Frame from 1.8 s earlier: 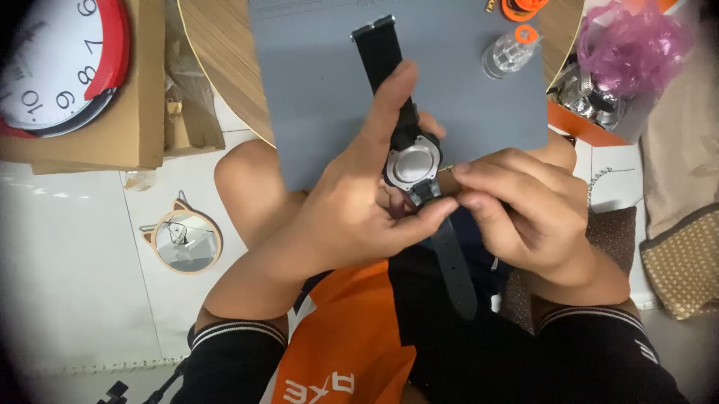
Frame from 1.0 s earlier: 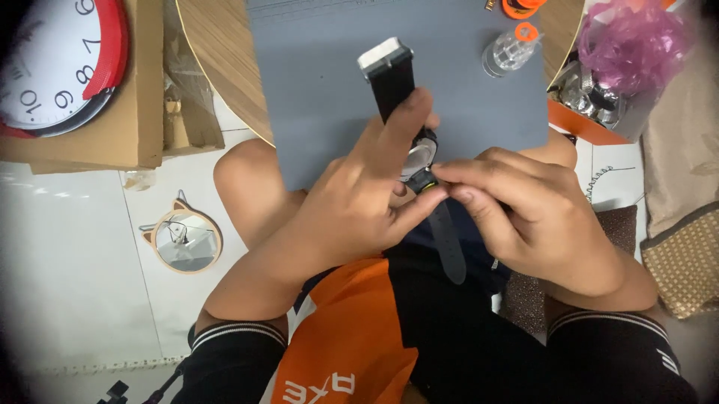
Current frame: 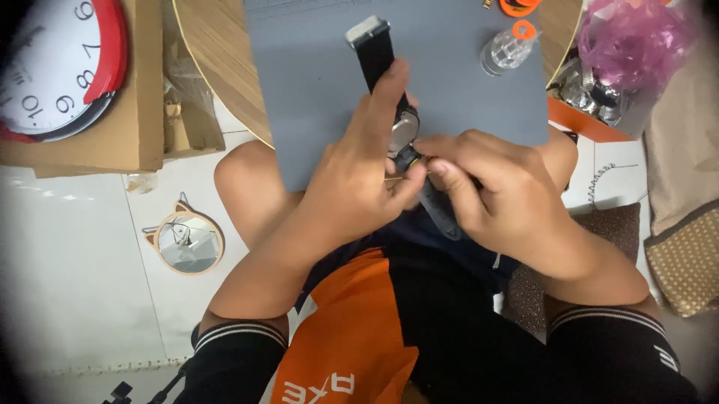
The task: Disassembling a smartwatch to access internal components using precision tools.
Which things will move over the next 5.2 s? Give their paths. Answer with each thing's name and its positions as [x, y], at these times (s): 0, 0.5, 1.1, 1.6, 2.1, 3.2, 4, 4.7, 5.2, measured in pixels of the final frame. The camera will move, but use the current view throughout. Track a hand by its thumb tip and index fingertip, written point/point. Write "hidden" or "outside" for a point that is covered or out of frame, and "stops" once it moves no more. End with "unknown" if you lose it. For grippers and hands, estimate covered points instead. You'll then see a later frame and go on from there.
black wristwatch: [403, 132] [397, 132] [397, 132] [399, 137] [384, 132] [392, 124] [393, 132] [401, 140] [396, 152]
silver watch back cover: [402, 134] [397, 134] [396, 135] [398, 139] [384, 133] [392, 124] [393, 133] [399, 141] [396, 152]
left hand: [424, 165]/[396, 71] [418, 163]/[381, 74] [417, 166]/[381, 80] [422, 175]/[384, 76] [418, 172]/[346, 68] [419, 162]/[375, 63] [423, 177]/[384, 53] [414, 174]/[409, 63] [410, 198]/[401, 68]
right hand: [435, 163]/[425, 148] [432, 163]/[421, 148] [429, 163]/[419, 147] [423, 153]/[415, 136] [438, 147]/[452, 110] [426, 165]/[427, 137] [439, 159]/[425, 148] [436, 157]/[426, 147] [433, 176]/[415, 176]

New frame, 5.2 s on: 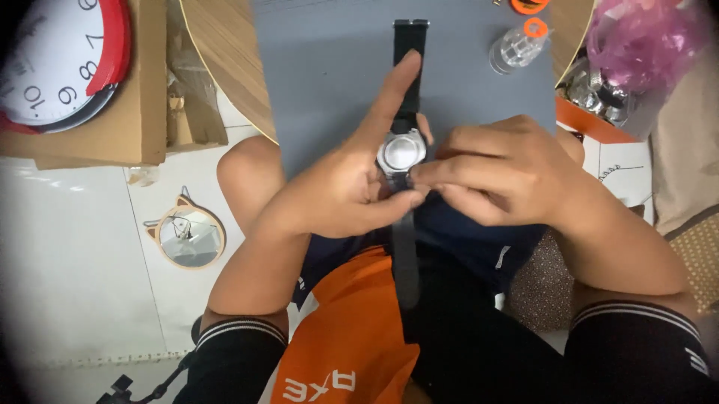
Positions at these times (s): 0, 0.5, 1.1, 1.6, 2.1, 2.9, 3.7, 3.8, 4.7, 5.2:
black wristwatch: [401, 151] [396, 128] [413, 159] [419, 132] [420, 155] [416, 158] [400, 149] [399, 147] [391, 152] [393, 143]
orange and black screwdriver: hidden [490, 156] [469, 107] [477, 93] [471, 98] [478, 110] hidden hidden hidden [449, 137]
silver watch back cover: [401, 151] [396, 129] [414, 159] [421, 135] [424, 160] [416, 163] [403, 152] [402, 149] [391, 154] hidden
left hand: [413, 197]/[407, 67] [433, 188]/[388, 43] [419, 183]/[430, 78] [420, 155]/[415, 94] [423, 177]/[412, 110] [423, 181]/[414, 88] [418, 163]/[394, 88] [414, 159]/[397, 91] [391, 166]/[402, 90] [388, 157]/[401, 79]
right hand: [437, 176]/[419, 175] [451, 163]/[470, 135] [434, 138]/[468, 66] [450, 103]/[490, 55] [452, 115]/[479, 54] [458, 124]/[486, 72] [426, 152]/[431, 138] [431, 148]/[428, 131] [430, 146]/[422, 140] [426, 141]/[416, 120]

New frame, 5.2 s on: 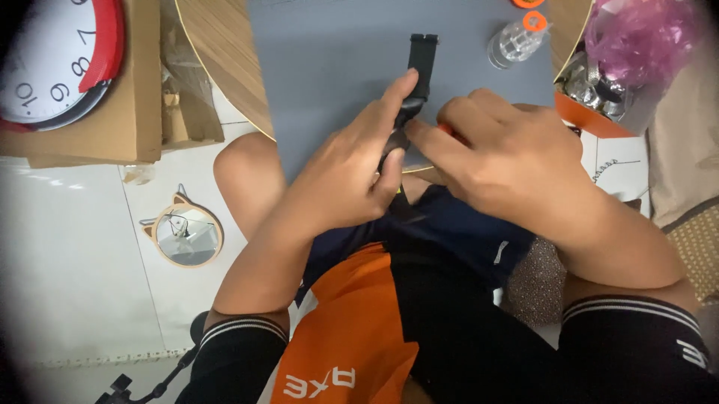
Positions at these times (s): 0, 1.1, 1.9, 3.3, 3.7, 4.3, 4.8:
black wristwatch: [397, 140] [389, 136] [391, 146] [383, 164] [389, 147] [388, 139] [385, 148]
orange and black screwdriver: [454, 134] hidden hidden [453, 134] [472, 116] hidden hidden
silver watch back cover: hidden [389, 137] [391, 147] [384, 166] [389, 148] [389, 140] [388, 149]
left hand: [391, 154]/[406, 75] [391, 151]/[385, 69] [404, 158]/[391, 74] [397, 191]/[411, 94] [409, 179]/[409, 68] [402, 167]/[410, 61] [404, 176]/[417, 79]
right hand: [430, 139]/[421, 117] [441, 141]/[438, 131] [442, 131]/[424, 124] [448, 153]/[426, 148] [455, 135]/[433, 133] [448, 121]/[424, 120] [452, 135]/[435, 128]

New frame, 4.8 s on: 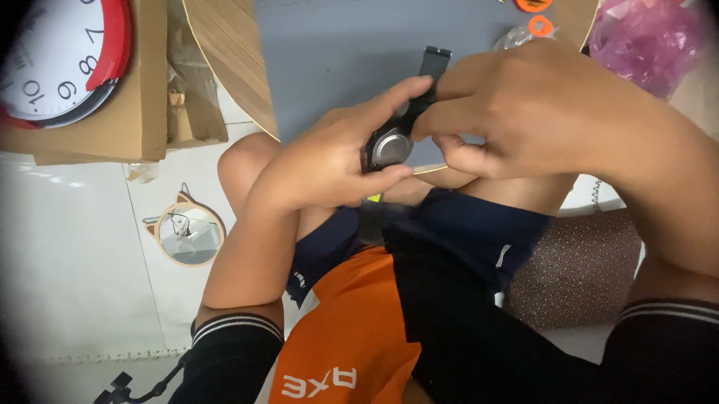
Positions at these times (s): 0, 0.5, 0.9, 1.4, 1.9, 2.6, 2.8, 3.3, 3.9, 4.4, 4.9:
black wristwatch: [389, 148] [393, 151] [383, 122] [393, 127] [396, 122] [389, 129] [388, 132] [391, 132] [386, 118] [365, 103] [359, 101]
orange and black screwdriver: hidden [454, 135] [471, 98] [445, 131] [440, 130] [432, 128] [427, 128] [423, 136] [456, 90] [460, 58] [453, 56]
silver watch back cover: [391, 149] [393, 153] [381, 120] [387, 131] [385, 131] [383, 130] [383, 132] [387, 133] [407, 96] [429, 73] [431, 64]
left hand: [407, 176]/[421, 79] [400, 176]/[427, 101] [408, 148]/[384, 50] [403, 136]/[392, 86] [400, 125]/[396, 87] [402, 137]/[392, 70] [405, 140]/[391, 73] [416, 141]/[400, 76] [408, 132]/[384, 41] [386, 112]/[345, 29] [384, 115]/[335, 33]
right hand: [454, 136]/[438, 128] [458, 156]/[440, 143] [432, 124]/[442, 77] [401, 132]/[449, 99] [400, 128]/[435, 98] [405, 130]/[416, 100] [406, 132]/[413, 100] [405, 140]/[404, 108] [438, 100]/[455, 56] [449, 69]/[453, 28] [448, 65]/[448, 34]

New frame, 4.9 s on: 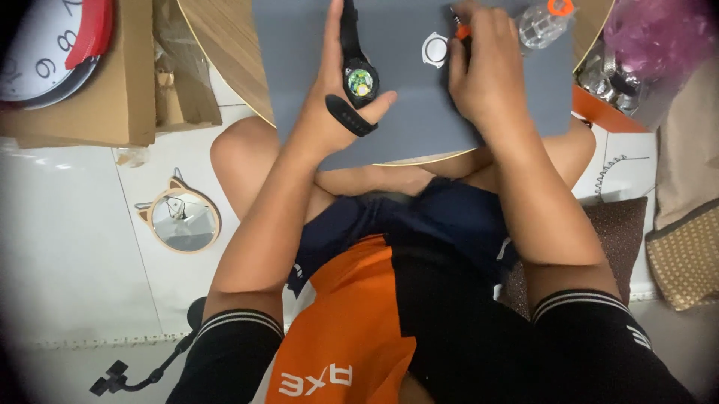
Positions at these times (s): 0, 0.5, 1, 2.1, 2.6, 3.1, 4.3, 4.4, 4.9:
black wristwatch: [361, 83] [379, 80] [393, 85] [400, 77] stops
orange and black screwdriver: [464, 35] [470, 39] [476, 43] stops
left hand: [387, 98]/[336, 7] [406, 100]/[358, 6] [428, 131]/[393, 13] [419, 123]/[400, 17] [420, 117]/[400, 19] [419, 117]/[393, 14] [415, 108]/[390, 13] [414, 106]/[396, 14] [403, 97]/[397, 16]
right hand: [458, 44]/[459, 9] [455, 47]/[458, 15] [411, 88]/[408, 67] [420, 81]/[415, 56] [419, 79]/[415, 55] [418, 81]/[415, 54] [424, 78]/[417, 58] stops

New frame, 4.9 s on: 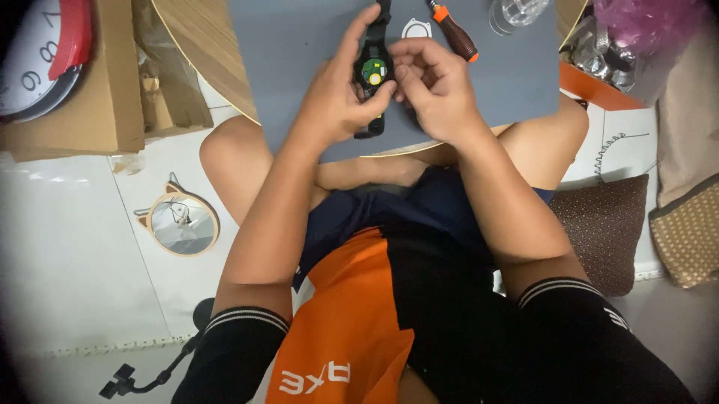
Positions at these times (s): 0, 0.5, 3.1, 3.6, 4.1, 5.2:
black wristwatch: [374, 72] [411, 54] [463, 83] [494, 86] [496, 74] [603, 79]
pink plastic bag: [644, 18] [644, 18] hidden [711, 67] [679, 61] hidden
left hand: [383, 92]/[370, 11] [426, 81]/outside [465, 99]/[468, 25] [494, 105]/[501, 30] [495, 94]/[503, 12] [596, 111]/outside
right hand: [400, 73]/[391, 53] [442, 63]/[438, 38] unknown

